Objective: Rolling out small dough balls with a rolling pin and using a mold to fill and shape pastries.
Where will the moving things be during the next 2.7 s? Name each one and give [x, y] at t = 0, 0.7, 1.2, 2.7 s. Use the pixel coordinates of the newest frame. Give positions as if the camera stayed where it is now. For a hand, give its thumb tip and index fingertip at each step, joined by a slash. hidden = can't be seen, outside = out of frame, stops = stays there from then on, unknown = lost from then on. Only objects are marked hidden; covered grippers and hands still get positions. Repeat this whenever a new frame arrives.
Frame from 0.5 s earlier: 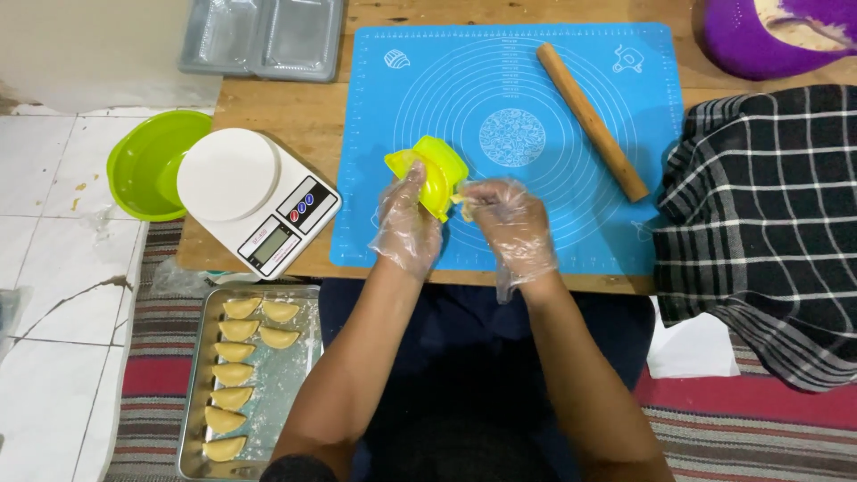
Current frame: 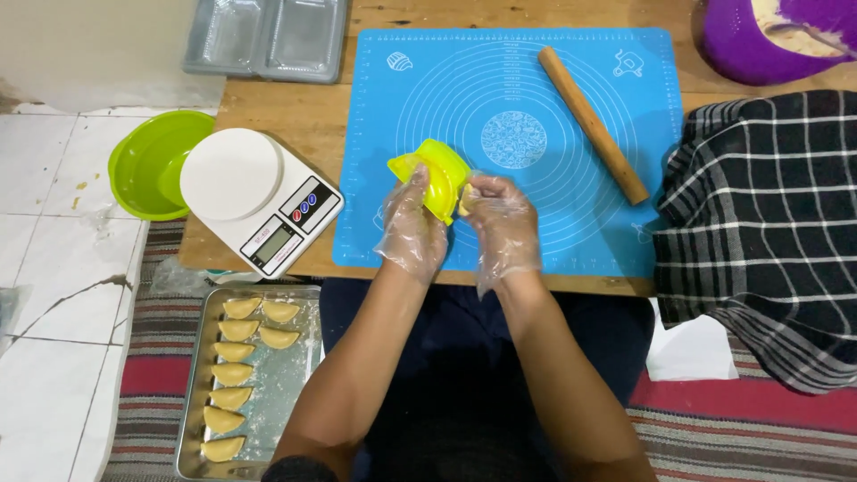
lime-green pastry mold: [434, 177] [431, 173] [427, 173] [641, 216]
small dough scrap: [466, 201] [469, 205] [471, 202] [605, 311]
left hand: [420, 159]/[425, 157] [418, 157]/[423, 155] [413, 159]/[415, 158] [637, 194]/[636, 197]
right hand: [464, 195]/[469, 178] [454, 198]/[459, 185] [455, 203]/[467, 187] [599, 312]/[602, 294]

